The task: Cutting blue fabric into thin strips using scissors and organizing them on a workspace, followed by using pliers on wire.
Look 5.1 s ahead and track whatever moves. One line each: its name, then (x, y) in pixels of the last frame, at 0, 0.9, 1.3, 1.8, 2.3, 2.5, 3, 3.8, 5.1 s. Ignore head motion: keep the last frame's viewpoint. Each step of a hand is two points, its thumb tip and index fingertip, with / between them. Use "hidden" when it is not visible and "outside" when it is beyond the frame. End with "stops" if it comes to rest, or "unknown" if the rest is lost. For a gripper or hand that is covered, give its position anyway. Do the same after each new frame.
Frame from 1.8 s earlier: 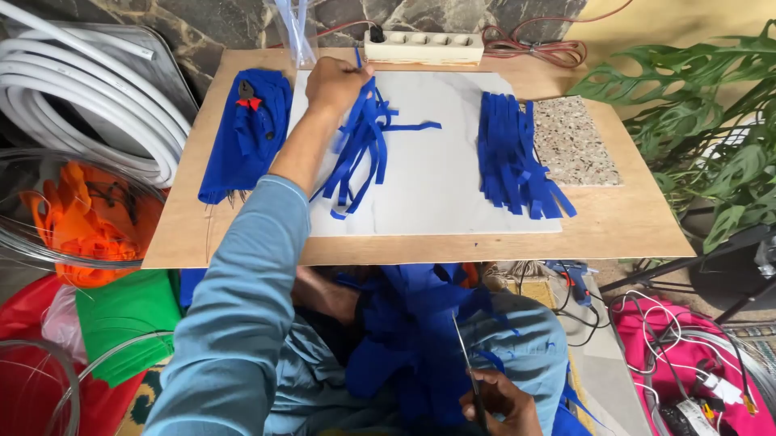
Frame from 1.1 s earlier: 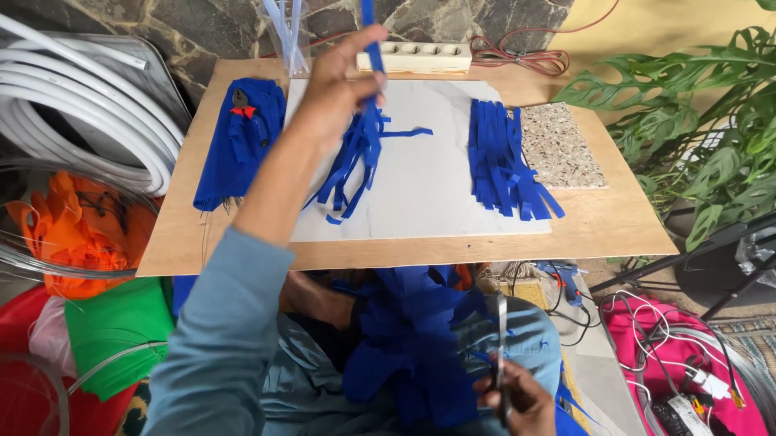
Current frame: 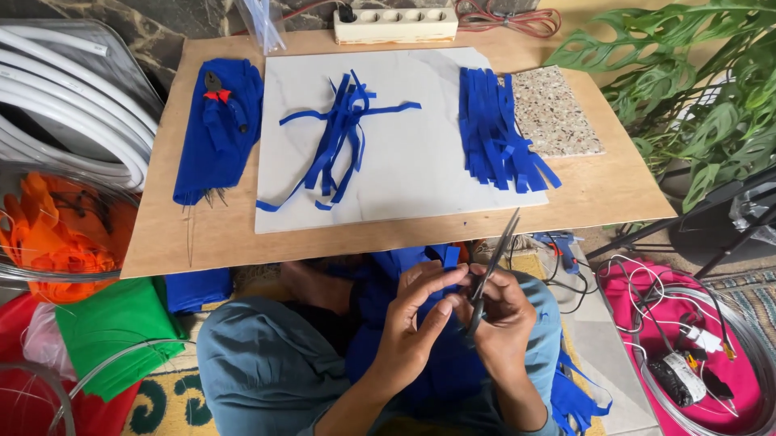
black-handled scissors: (486, 279) (446, 323) (444, 322) (445, 322) (443, 322) (443, 323) (444, 324) (446, 325) (446, 340)
blue fabric strip: (453, 288) (422, 301) (428, 306) (432, 308) (432, 306) (431, 305) (421, 307) (413, 298) (386, 291)
left hand: (456, 305)/(467, 275) (415, 288)/(417, 280) (421, 293)/(423, 285) (426, 295)/(426, 286) (426, 302)/(425, 290) (426, 303)/(424, 291) (411, 295)/(417, 296) (403, 295)/(406, 286) (388, 288)/(375, 261)
right hand: (451, 303)/(476, 267) (435, 362)/(434, 311) (436, 361)/(439, 326) (433, 357)/(440, 329) (434, 359)/(440, 327) (434, 359)/(439, 327) (437, 364)/(440, 327) (442, 365)/(443, 332) (444, 380)/(441, 347)

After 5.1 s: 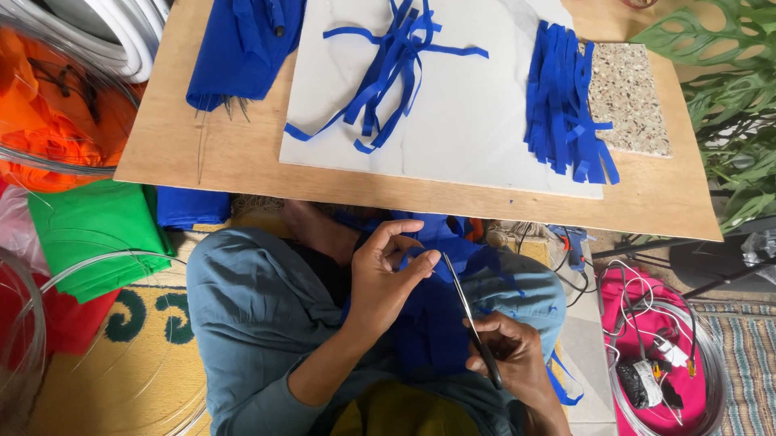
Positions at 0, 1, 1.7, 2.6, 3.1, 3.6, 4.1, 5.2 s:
black-handled scissors: (472, 322) (528, 296) (542, 271) (601, 302) (588, 299) (571, 298) (560, 308) (507, 314)
blue fabric strip: (424, 260) (455, 271) (488, 305) (578, 79) (542, 81) hidden hidden hidden
blue fabric strip: hidden hidden hidden hidden hidden hidden outside (504, 282)
left hand: (436, 260)/(425, 227) (452, 269)/(448, 253) (494, 316)/(495, 304) (596, 29)/(598, 28) (549, 26)/(550, 40) outside outside (506, 275)/(509, 272)
right hand: (463, 362)/(465, 328) (493, 331)/(504, 298) (497, 296)/(526, 265) (569, 308)/(588, 300) (557, 309)/(576, 298) (542, 319)/(562, 304) (530, 330)/(550, 309) (486, 350)/(495, 310)

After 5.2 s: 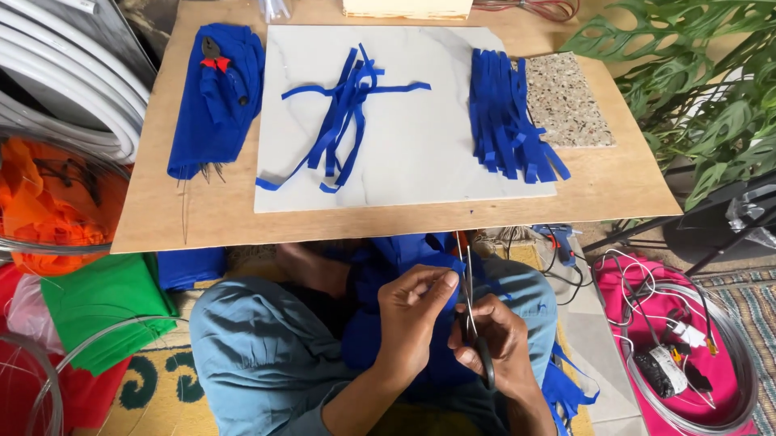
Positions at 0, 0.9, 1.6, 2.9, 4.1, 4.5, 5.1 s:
black-handled scissors: (470, 317) (470, 312) (471, 319) (463, 330) (492, 346) (509, 337) (490, 343)
blue fabric strip: (453, 288) (458, 290) (446, 293) (418, 279) (459, 216) (524, 125) (486, 106)
left hand: (453, 282)/(457, 279) (455, 286)/(458, 289) (441, 284)/(443, 283) (415, 271)/(408, 246) (454, 225)/(461, 213) (533, 99)/(544, 74) (484, 61)/(492, 48)
right hand: (454, 354)/(461, 316) (451, 349)/(465, 320) (460, 359)/(465, 323) (457, 371)/(459, 336) (488, 383)/(489, 357) (505, 367)/(504, 344) (495, 366)/(495, 354)

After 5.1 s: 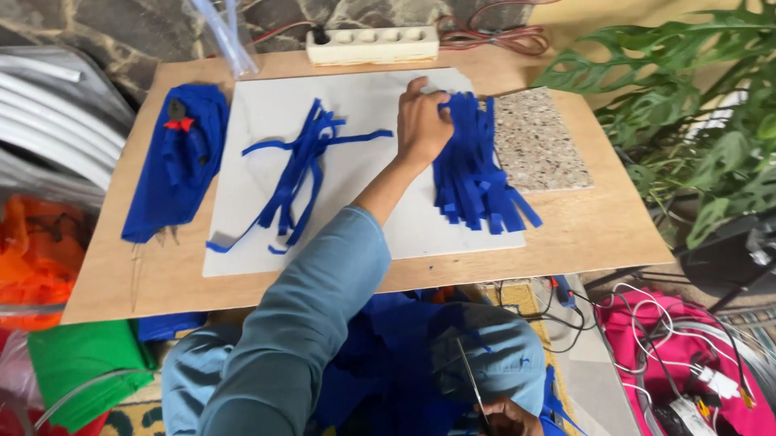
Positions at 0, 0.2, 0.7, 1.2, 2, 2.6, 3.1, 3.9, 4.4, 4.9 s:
black-handled scissors: (478, 397) (480, 390) (471, 398) (507, 378) (415, 352) (384, 383) (382, 381) (381, 384) stops
blue fabric strip: hidden hidden (321, 113) (254, 226) (378, 357) (356, 364) (360, 366) (360, 362) (347, 362) (337, 361)
left hand: (437, 114)/(445, 101) (365, 79)/(370, 75) (321, 106)/(318, 110) (274, 184)/(212, 134) (362, 372)/(361, 352) (346, 352)/(353, 347) (351, 358)/(357, 349) (349, 363)/(354, 362) (334, 357)/(336, 366) (325, 358)/(330, 358)
right hand: (483, 424)/(483, 409) (478, 428)/(484, 406) (474, 414)/(478, 410) (480, 424)/(491, 372) (374, 378)/(397, 346) (366, 435)/(379, 387) (364, 431)/(377, 386) (365, 429)/(376, 386) (366, 433)/(375, 390) outside/(377, 397)

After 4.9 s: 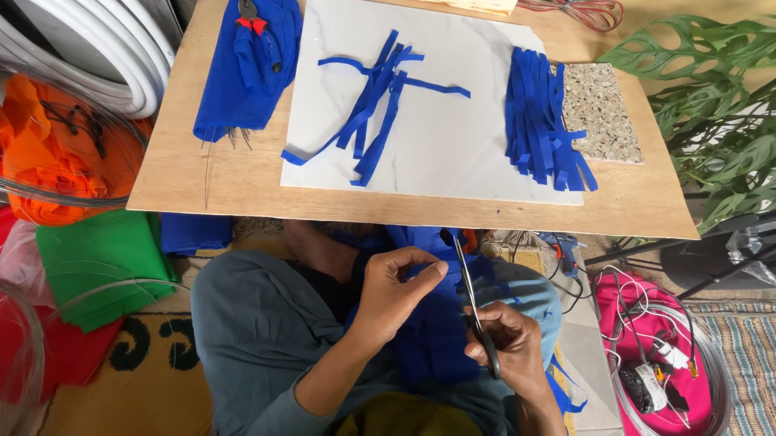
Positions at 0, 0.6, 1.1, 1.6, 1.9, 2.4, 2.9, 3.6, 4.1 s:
black-handled scissors: (474, 310) (473, 319) (481, 329) (488, 332) (518, 335) (508, 335) (508, 335) (504, 335) (476, 336)
blue fabric strip: (444, 279) (439, 274) (448, 274) (456, 276) (458, 228) (565, 156) (553, 97) (522, 104) hidden
left hand: (445, 271)/(445, 273) (442, 270)/(441, 271) (455, 271)/(453, 272) (457, 271)/(455, 274) (464, 232)/(458, 219) (582, 113)/(602, 82) (564, 57)/(589, 29) (490, 28)/outside (398, 61)/(393, 61)
right hand: (463, 349)/(468, 316) (467, 361)/(469, 326) (474, 371)/(476, 337) (483, 370)/(486, 337) (503, 363)/(510, 339) (500, 363)/(502, 345) (499, 356)/(501, 339) (497, 358)/(498, 341) (469, 366)/(475, 340)

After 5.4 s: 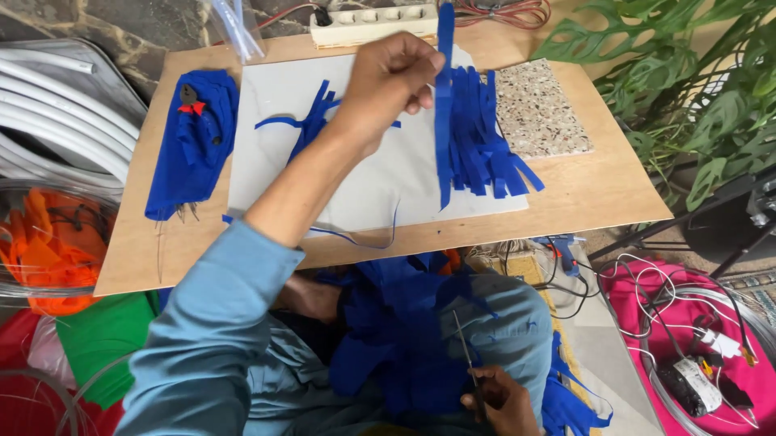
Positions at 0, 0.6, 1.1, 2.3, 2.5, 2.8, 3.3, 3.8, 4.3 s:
black-handled scissors: (470, 367) (476, 361) (472, 364) (392, 394) (396, 389) (400, 386) (400, 389) (401, 392) (405, 393)
blue fabric strip: (444, 109) (442, 109) (434, 121) stops
blue fabric strip: (370, 246) (370, 246) (387, 249) (389, 355) (393, 357) (394, 356) (394, 358) (390, 353) (386, 348)
left hand: (439, 65)/(438, 69) (435, 74)/(435, 68) (413, 225)/(384, 215) (357, 360)/(362, 363) (362, 360)/(365, 367) (365, 360)/(370, 366) (366, 363)/(368, 366) (357, 362)/(360, 362) (350, 357)/(354, 362)
right hand: (464, 399)/(471, 375) (469, 391)/(476, 371) (464, 396)/(472, 374) outside/(389, 395) (386, 435)/(393, 395) (390, 432)/(396, 394) (392, 435)/(396, 392) outside/(397, 395) outside/(402, 397)

